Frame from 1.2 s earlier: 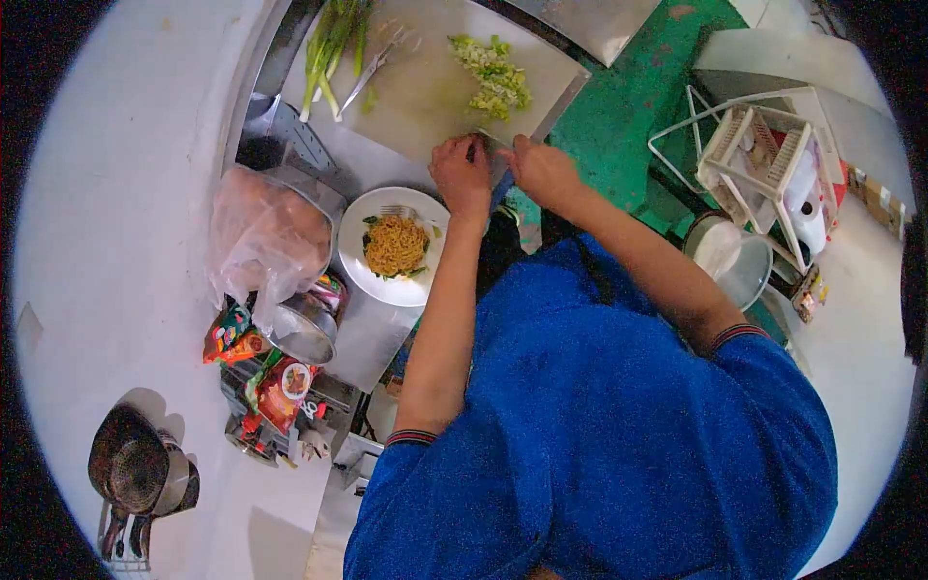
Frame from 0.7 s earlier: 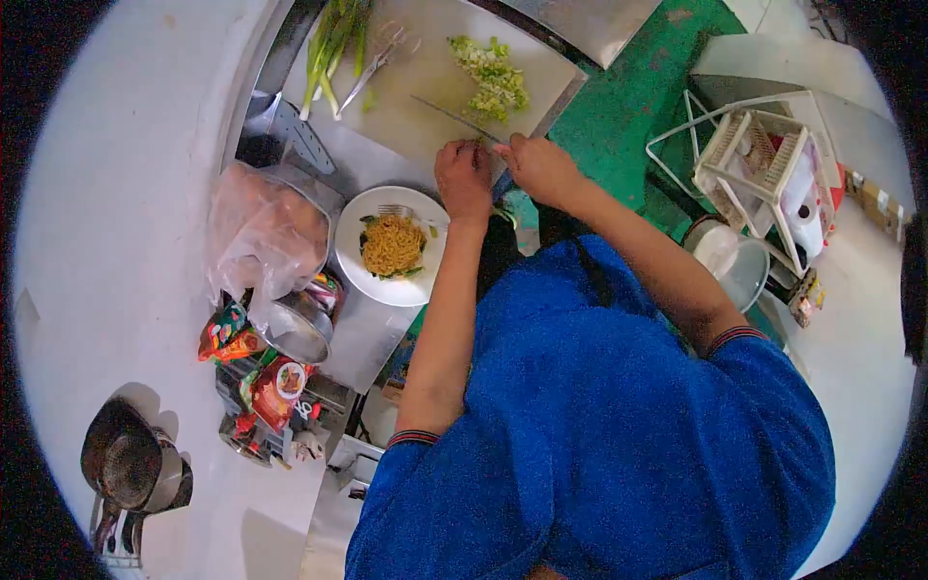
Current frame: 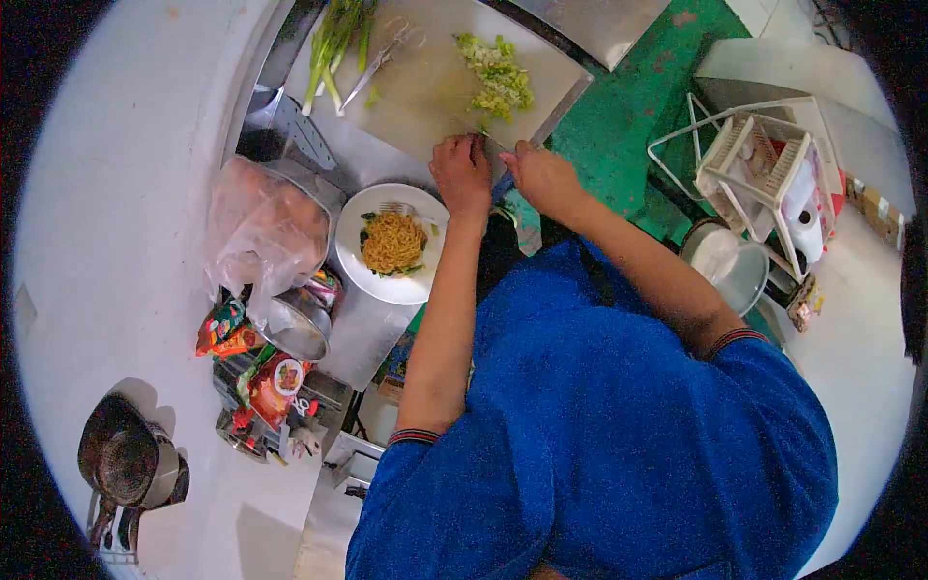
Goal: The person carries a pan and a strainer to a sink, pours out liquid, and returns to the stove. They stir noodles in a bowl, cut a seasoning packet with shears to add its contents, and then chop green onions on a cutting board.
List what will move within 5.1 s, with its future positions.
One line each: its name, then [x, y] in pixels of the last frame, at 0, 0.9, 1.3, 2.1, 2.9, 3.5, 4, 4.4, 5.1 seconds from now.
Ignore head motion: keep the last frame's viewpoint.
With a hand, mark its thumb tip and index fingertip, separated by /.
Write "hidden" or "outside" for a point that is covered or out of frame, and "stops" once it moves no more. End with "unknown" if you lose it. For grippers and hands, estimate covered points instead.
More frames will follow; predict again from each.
kitchen knife: [476, 129] [475, 129] [462, 121] [477, 136] [470, 132] [454, 125] stops
left hand: [479, 141]/[475, 136] [479, 146]/[475, 137] [478, 143]/[474, 139] [471, 142]/[460, 141] [468, 144]/[458, 142] [461, 142]/[449, 137] stops
right hand: [504, 153]/[523, 155] [500, 153]/[519, 154] [496, 153]/[515, 149] [497, 155]/[518, 157] [495, 151]/[509, 149] [494, 157]/[502, 151] [492, 164]/[506, 157] [503, 165]/[501, 158] [490, 159]/[513, 165]

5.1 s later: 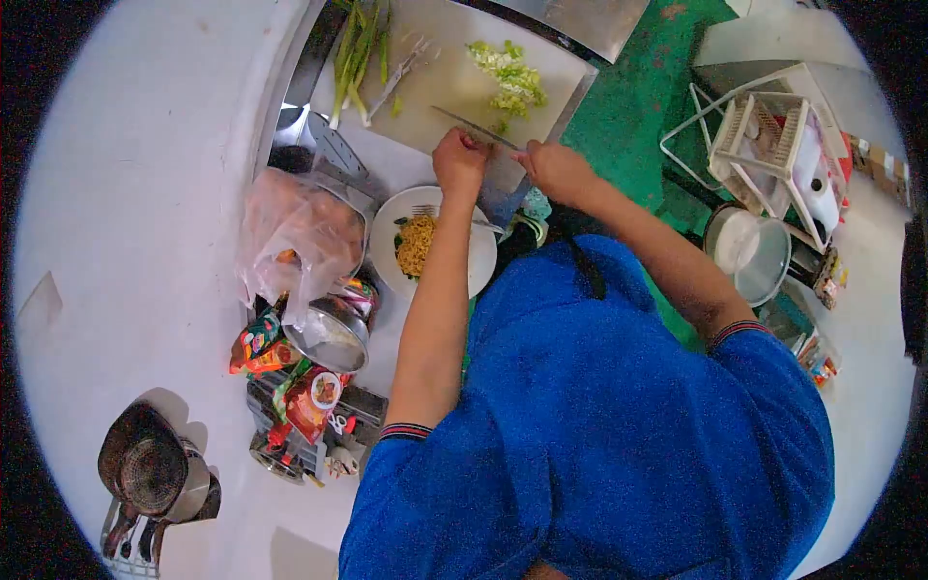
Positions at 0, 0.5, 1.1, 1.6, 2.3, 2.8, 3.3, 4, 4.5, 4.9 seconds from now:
kitchen knife: [480, 130] [482, 132] [507, 115] [510, 109] [472, 72] [452, 78] [449, 93] [500, 108] [490, 121] [492, 128]
short green onion piece: [397, 106] [397, 106] [397, 106] [419, 111] [453, 121] [464, 146] [475, 135] [464, 134] [469, 133] [477, 130]
left hand: [489, 141]/[468, 143] [486, 139]/[467, 141] [430, 116]/[426, 114] [399, 108]/[399, 104] [448, 127]/[437, 121] [464, 146]/[454, 137] [472, 140]/[458, 126] [472, 126]/[468, 121] stops
right hand: [514, 153]/[535, 159] [517, 159]/[531, 156] [528, 130]/[547, 126] [545, 122]/[562, 122] [490, 116]/[505, 106] [470, 136]/[476, 124] [481, 145]/[483, 128] [523, 129]/[545, 137] [519, 146]/[537, 152] [505, 148]/[524, 146]

